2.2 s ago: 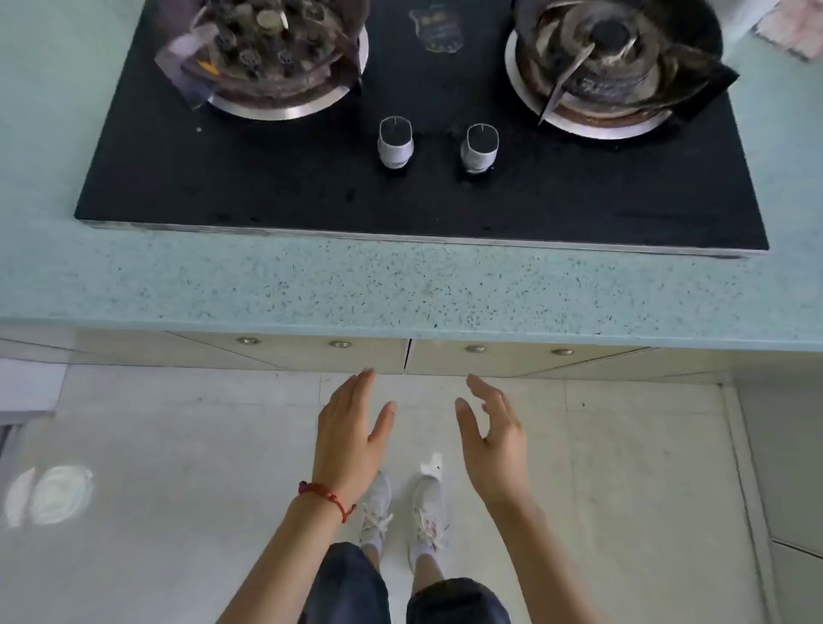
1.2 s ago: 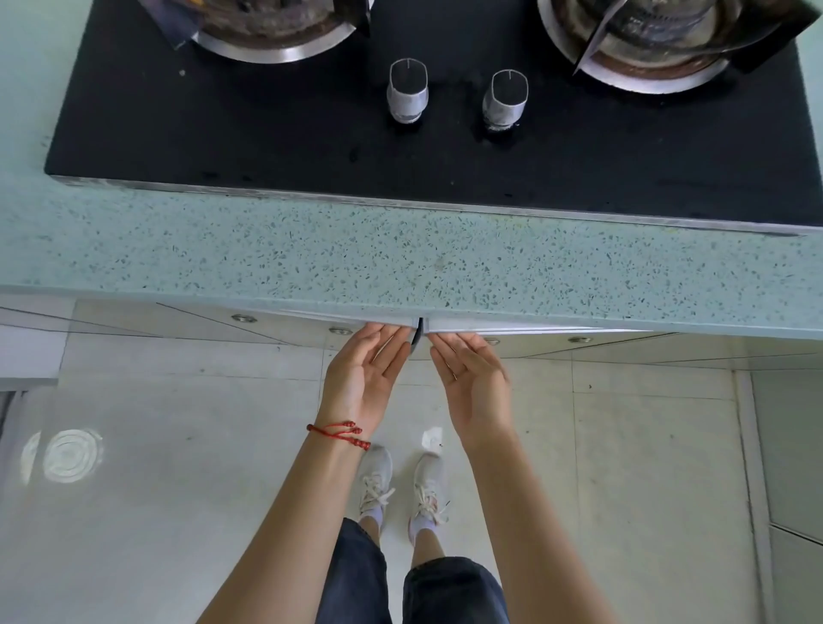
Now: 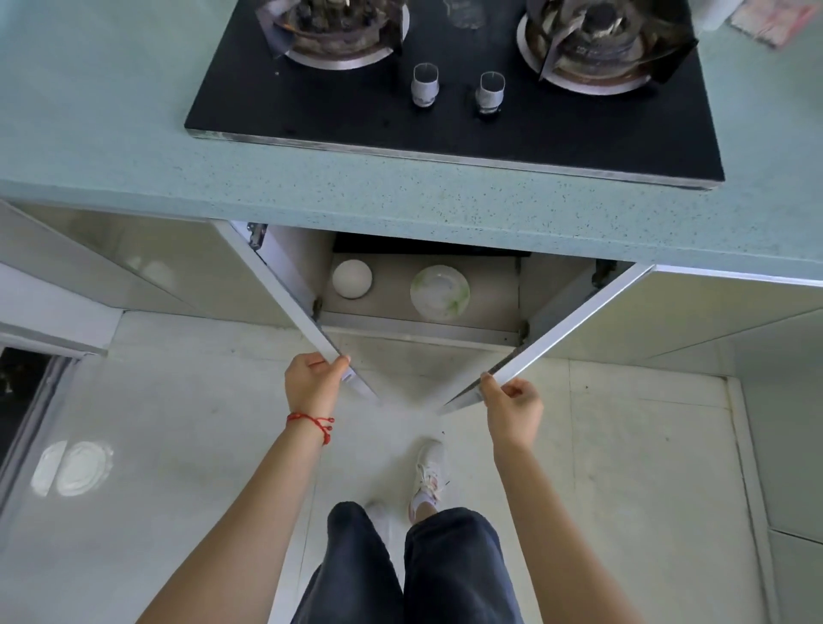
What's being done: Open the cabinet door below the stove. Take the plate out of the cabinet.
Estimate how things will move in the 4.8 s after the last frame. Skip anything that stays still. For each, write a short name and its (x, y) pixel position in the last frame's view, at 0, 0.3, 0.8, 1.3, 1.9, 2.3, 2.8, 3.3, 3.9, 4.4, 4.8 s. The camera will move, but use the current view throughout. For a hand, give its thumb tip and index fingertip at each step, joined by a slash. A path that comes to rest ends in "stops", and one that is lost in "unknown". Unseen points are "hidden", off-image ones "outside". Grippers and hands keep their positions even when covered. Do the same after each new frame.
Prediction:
left-hinged cabinet door: (296, 315) (296, 320) (294, 323) (287, 329) (281, 327) (312, 339) stops
right-hinged cabinet door: (547, 341) (549, 357) (554, 378) (559, 389) (572, 396) (577, 380) stops
left hand: (344, 353)/(337, 369) (324, 371)/(310, 373) (300, 389)/(292, 391) (252, 412)/(248, 419) (207, 441)/(206, 437) (290, 478)/(281, 455) (350, 443)/(341, 405) (387, 383)/(378, 355) (398, 333)/(393, 313) (424, 314)/(419, 296) (437, 311)/(432, 295)
right hand: (485, 380)/(498, 395) (507, 404)/(518, 416) (547, 439)/(555, 436) (577, 463)/(584, 457) (616, 504)/(619, 490) (502, 494)/(513, 472) (460, 451)/(476, 419) (483, 386)/(495, 362) (471, 331)/(483, 316) (469, 318)/(478, 306) (464, 316)/(471, 306)

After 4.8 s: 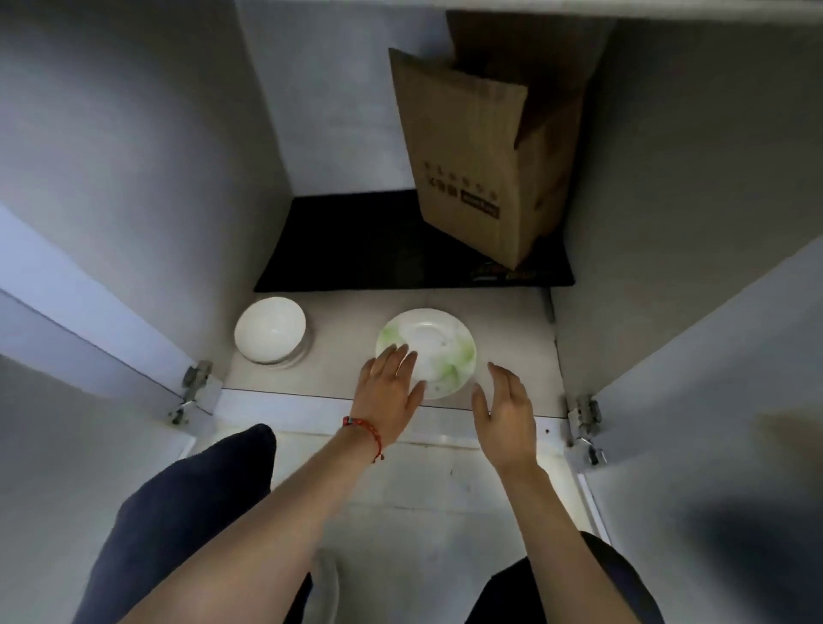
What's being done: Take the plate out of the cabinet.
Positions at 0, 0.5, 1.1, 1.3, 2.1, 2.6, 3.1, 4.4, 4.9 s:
white plate with green flowers: (427, 352) (427, 352) (425, 356) (426, 357) (425, 371) (426, 376) (426, 377) (446, 366) (468, 379)
left hand: (420, 379)/(411, 348) (397, 375)/(388, 352) (378, 351)/(368, 336) (375, 358)/(368, 352) (383, 378)/(373, 358) (380, 371)/(373, 357) (378, 375)/(379, 359) (386, 364)/(388, 345) (389, 386)/(387, 356)
right hand: (477, 389)/(489, 367) (480, 384)/(490, 368) (471, 364)/(474, 366) (470, 365)/(472, 364) (467, 382)/(472, 378) (470, 376)/(473, 373) (470, 375)/(473, 374) (504, 368)/(505, 359) (545, 368)/(548, 355)

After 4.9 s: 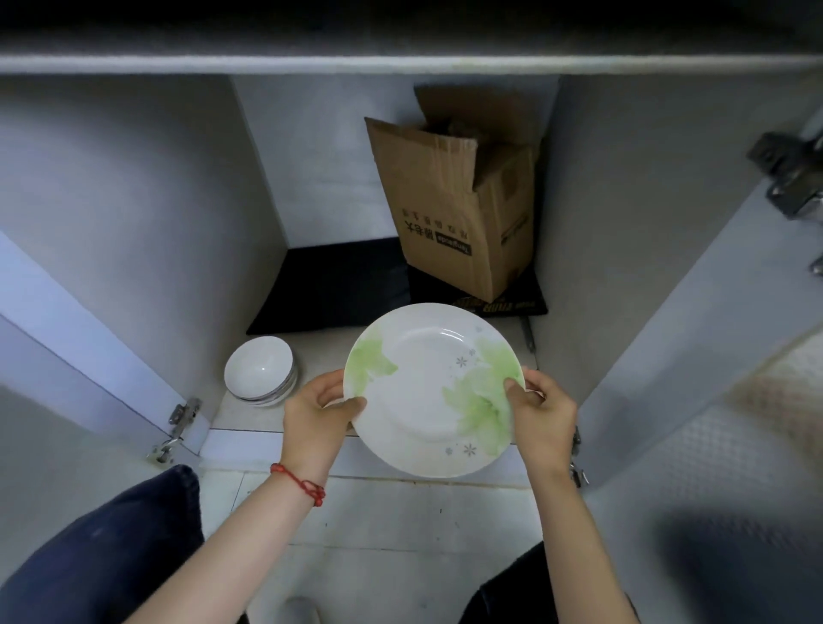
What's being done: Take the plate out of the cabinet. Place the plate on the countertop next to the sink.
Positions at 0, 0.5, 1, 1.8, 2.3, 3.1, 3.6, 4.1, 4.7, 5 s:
white plate with green flowers: (433, 390) (444, 384) (489, 382) hidden hidden hidden hidden hidden hidden hidden
left hand: (358, 399)/(357, 370) (370, 386)/(371, 355) (394, 381)/(403, 336) unknown
right hand: (509, 378)/(510, 366) (520, 384)/(522, 370) (588, 398)/(595, 379) unknown

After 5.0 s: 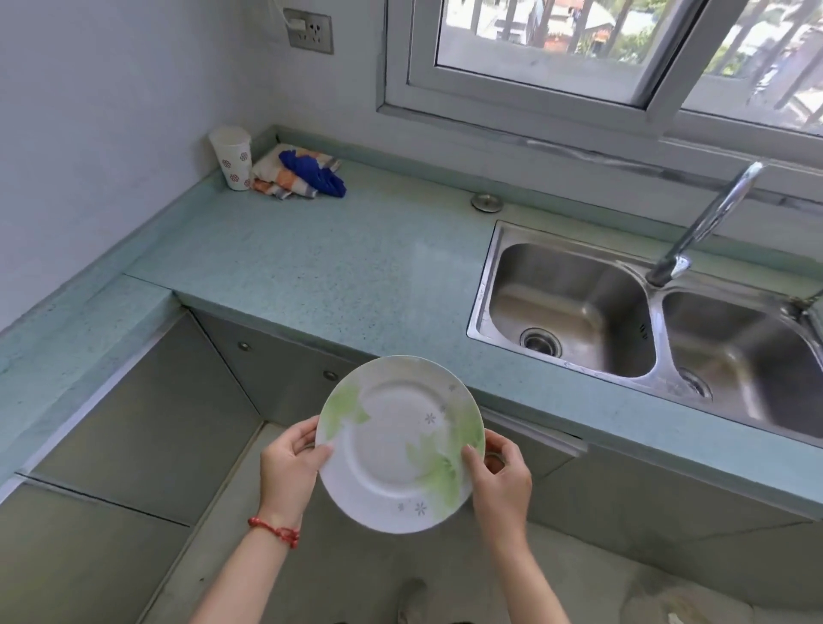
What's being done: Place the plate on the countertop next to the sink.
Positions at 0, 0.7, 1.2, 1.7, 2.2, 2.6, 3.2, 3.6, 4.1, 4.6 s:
white plate with green flowers: (400, 444) (420, 321) (403, 289) (407, 283) (406, 283) (407, 285) (408, 274) (409, 265) (409, 261) (409, 253)
left hand: (331, 445)/(331, 416) (369, 321)/(370, 299) (360, 288)/(361, 274) (364, 285)/(365, 272) (365, 281)/(365, 270) (365, 279)/(364, 271) (365, 270)/(365, 264) (368, 261)/(367, 255) (364, 257)/(365, 254) (382, 242)/(377, 239)
right hand: (463, 448)/(473, 432) (467, 328)/(472, 321) (443, 296)/(448, 290) (445, 290)/(450, 281) (444, 290)/(448, 287) (445, 291)/(450, 288) (449, 283)/(453, 274) (450, 272)/(454, 266) (450, 270)/(454, 267) (449, 258)/(458, 252)

